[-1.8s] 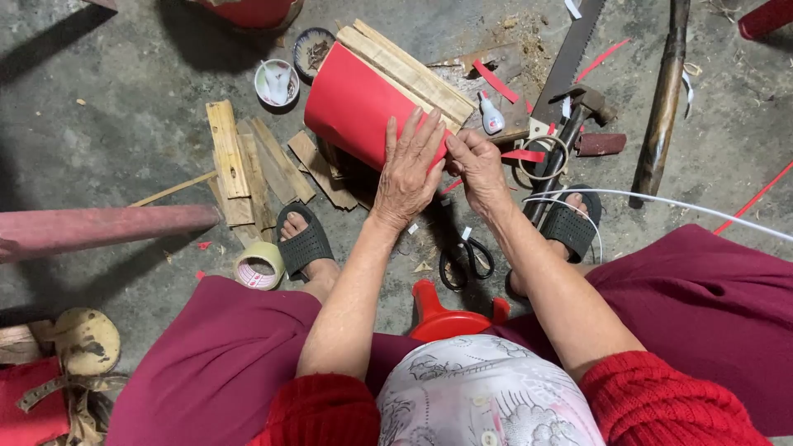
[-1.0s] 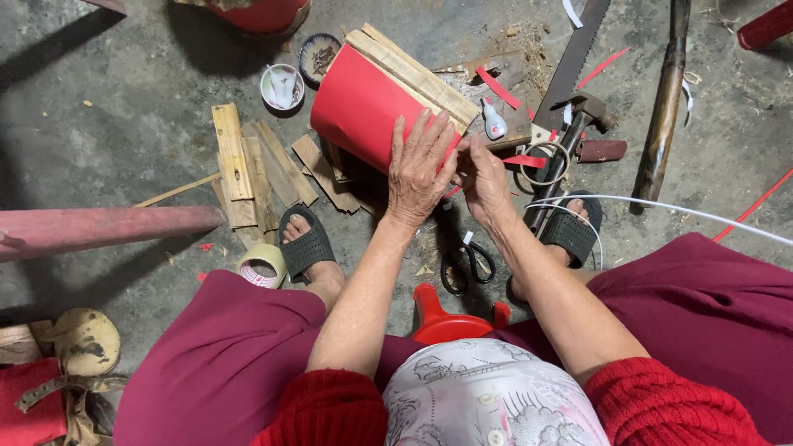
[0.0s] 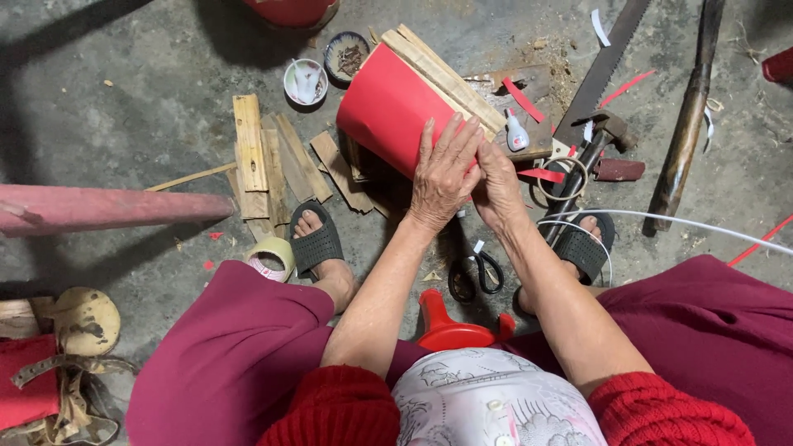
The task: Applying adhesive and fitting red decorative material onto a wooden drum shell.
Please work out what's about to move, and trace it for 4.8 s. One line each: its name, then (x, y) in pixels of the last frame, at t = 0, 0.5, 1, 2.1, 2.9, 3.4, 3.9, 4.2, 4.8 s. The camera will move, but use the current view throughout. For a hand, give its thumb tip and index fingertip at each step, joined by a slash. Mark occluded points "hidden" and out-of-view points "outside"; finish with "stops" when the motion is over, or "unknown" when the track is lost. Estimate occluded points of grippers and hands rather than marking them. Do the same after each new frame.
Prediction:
left hand: (479, 154)/(483, 127) (447, 138)/(456, 108) (387, 118)/(350, 84) (442, 95)/(366, 79) (433, 107)/(400, 77) (478, 160)/(457, 117) (475, 160)/(462, 126) (465, 168)/(457, 139) (462, 167)/(464, 152)
right hand: (479, 141)/(470, 135) (483, 145)/(479, 150) (477, 136)/(472, 141) (496, 153)/(463, 162) (470, 157)/(472, 146) (471, 154)/(474, 145) (479, 153)/(489, 120) (471, 159)/(481, 132) (510, 154)/(533, 135)

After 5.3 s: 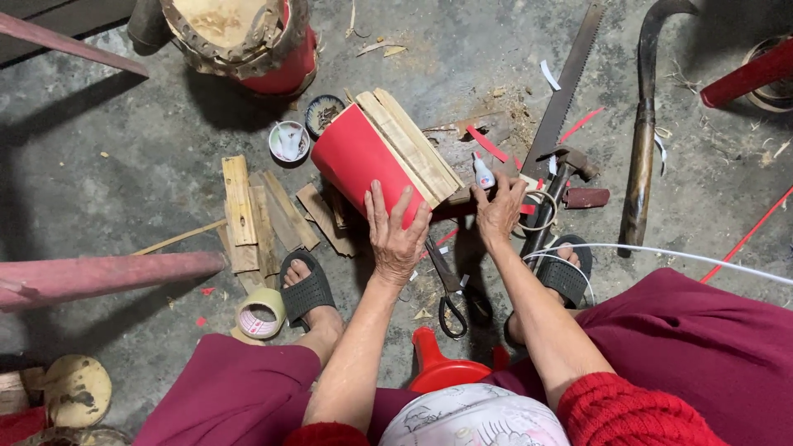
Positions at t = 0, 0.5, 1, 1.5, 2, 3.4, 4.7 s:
small white glue bottle: (483, 173) (486, 175) (495, 154) (470, 166) (465, 183) (460, 189) (457, 194)
left hand: (431, 212)/(430, 200) (431, 212)/(430, 202) (430, 211)/(427, 202) (429, 211)/(424, 211) (427, 214)/(421, 215) (431, 211)/(423, 215) (420, 217)/(412, 185)
right hand: (474, 189)/(492, 175) (482, 184)/(494, 183) (488, 162)/(497, 157) (476, 163)/(476, 153) (467, 175)/(464, 173) stops

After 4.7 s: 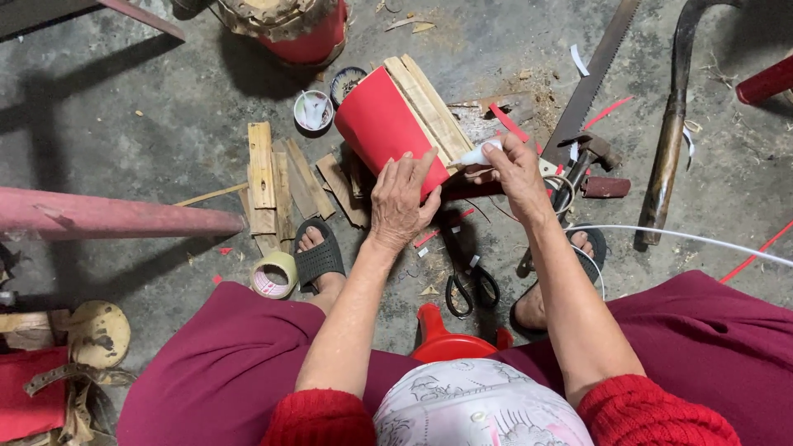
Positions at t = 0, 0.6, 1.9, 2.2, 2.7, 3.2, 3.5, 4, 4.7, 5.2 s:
small white glue bottle: (478, 154) (477, 157) (475, 161) (475, 162) (488, 144) (504, 155) (503, 152) hidden hidden hidden
left hand: (439, 185)/(433, 151) (446, 181)/(442, 174) (443, 183)/(434, 162) (439, 184)/(443, 156) (445, 179)/(433, 159) (448, 179)/(437, 169) (446, 180)/(437, 171) (441, 182)/(437, 170) (444, 181)/(443, 169) (443, 188)/(432, 166)
right hand: (485, 145)/(481, 147) (490, 148)/(487, 152) (479, 152)/(478, 157) (478, 150)/(477, 155) (497, 138)/(494, 140) (508, 157)/(511, 160) (511, 153)/(526, 151) (446, 182)/(438, 168) (455, 172)/(446, 173) (446, 174)/(445, 172)

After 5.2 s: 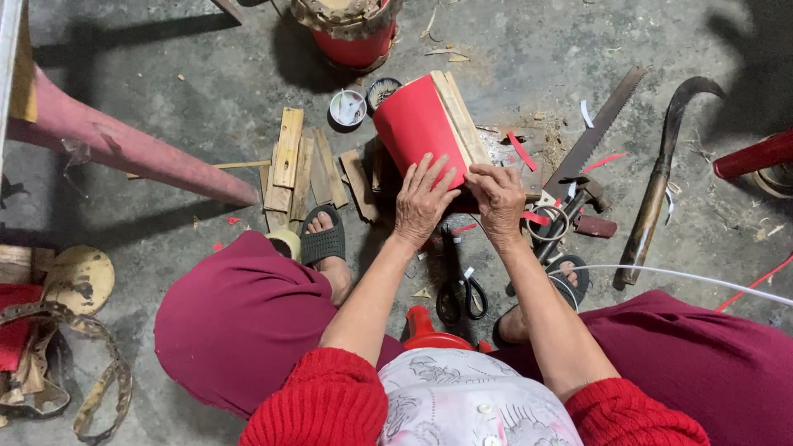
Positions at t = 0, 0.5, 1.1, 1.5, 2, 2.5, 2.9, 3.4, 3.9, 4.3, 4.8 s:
wooden drum shell with red covering: (430, 134) (430, 135) (430, 130) (431, 130) (430, 129) (431, 135) (440, 135) (435, 149) stops
left hand: (461, 191)/(455, 169) (454, 201)/(449, 171) (449, 190)/(446, 166) (461, 186)/(462, 168) (466, 193)/(456, 176) (452, 171)/(454, 187) (429, 166)/(416, 182) (403, 180)/(395, 183) (404, 178)/(396, 173) (375, 148)/(364, 167) (385, 150)/(378, 157)
right hand: (466, 179)/(465, 177) (460, 184)/(465, 178) (461, 181)/(465, 175) (468, 179)/(463, 177) (481, 179)/(483, 160) (477, 180)/(480, 164) (493, 179)/(483, 164) (489, 118)/(497, 109) (480, 128)/(490, 113) stops

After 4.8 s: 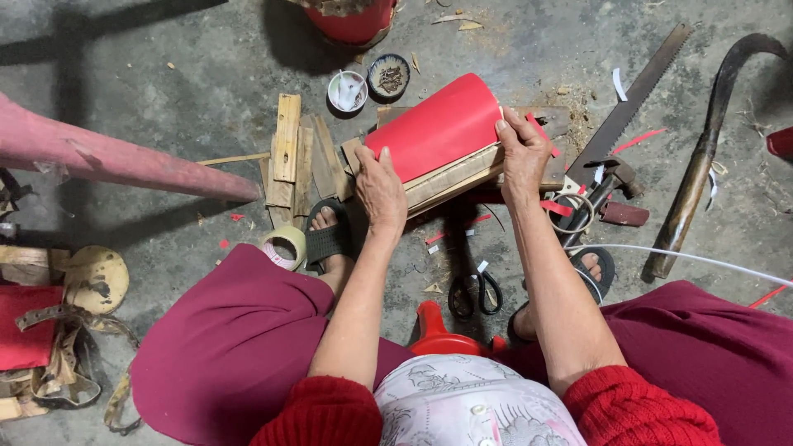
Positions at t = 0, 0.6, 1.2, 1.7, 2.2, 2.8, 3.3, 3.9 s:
left hand: (385, 151)/(378, 157) (450, 143)/(430, 111) (461, 140)/(439, 107) (454, 127)/(443, 94) (385, 120)/(376, 110) (473, 125)/(479, 88) (483, 136)/(500, 105) (497, 154)/(499, 122)
right hand: (493, 121)/(503, 107) (495, 122)/(505, 107) (494, 121)/(484, 120) (496, 123)/(485, 122) (503, 116)/(492, 115) (508, 125)/(498, 128) (541, 167)/(553, 159) (523, 177)/(539, 175)

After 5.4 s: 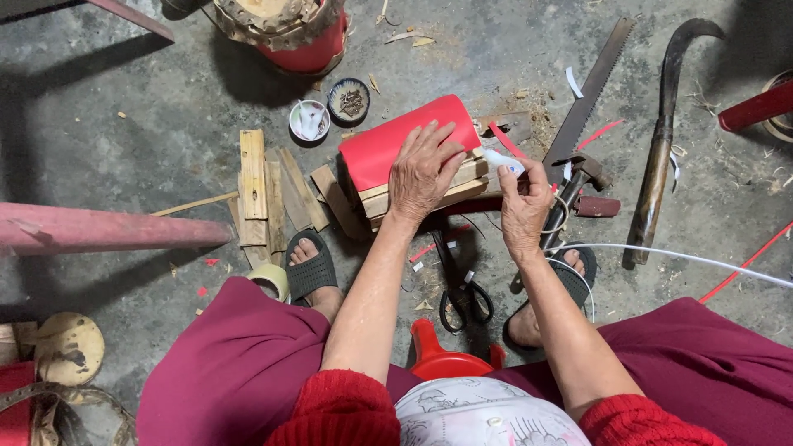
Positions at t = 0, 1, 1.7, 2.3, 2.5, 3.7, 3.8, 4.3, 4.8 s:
small white glue bottle: (502, 161) (489, 149) (487, 148) (487, 152) (489, 152) (520, 149) (513, 157) (502, 167) (501, 169)
left hand: (465, 156)/(460, 150) (457, 147)/(453, 151) (455, 147)/(451, 152) (457, 147)/(452, 151) (458, 148)/(453, 152) (466, 153)/(466, 151) (467, 152)/(466, 147) (476, 159)/(457, 120) (477, 156)/(457, 121)
right hand: (504, 166)/(514, 159) (488, 152)/(497, 147) (487, 152)/(495, 146) (485, 156)/(492, 151) (488, 155)/(495, 151) (523, 155)/(526, 158) (519, 161)/(522, 158) (508, 168)/(512, 161) (519, 165)/(530, 157)

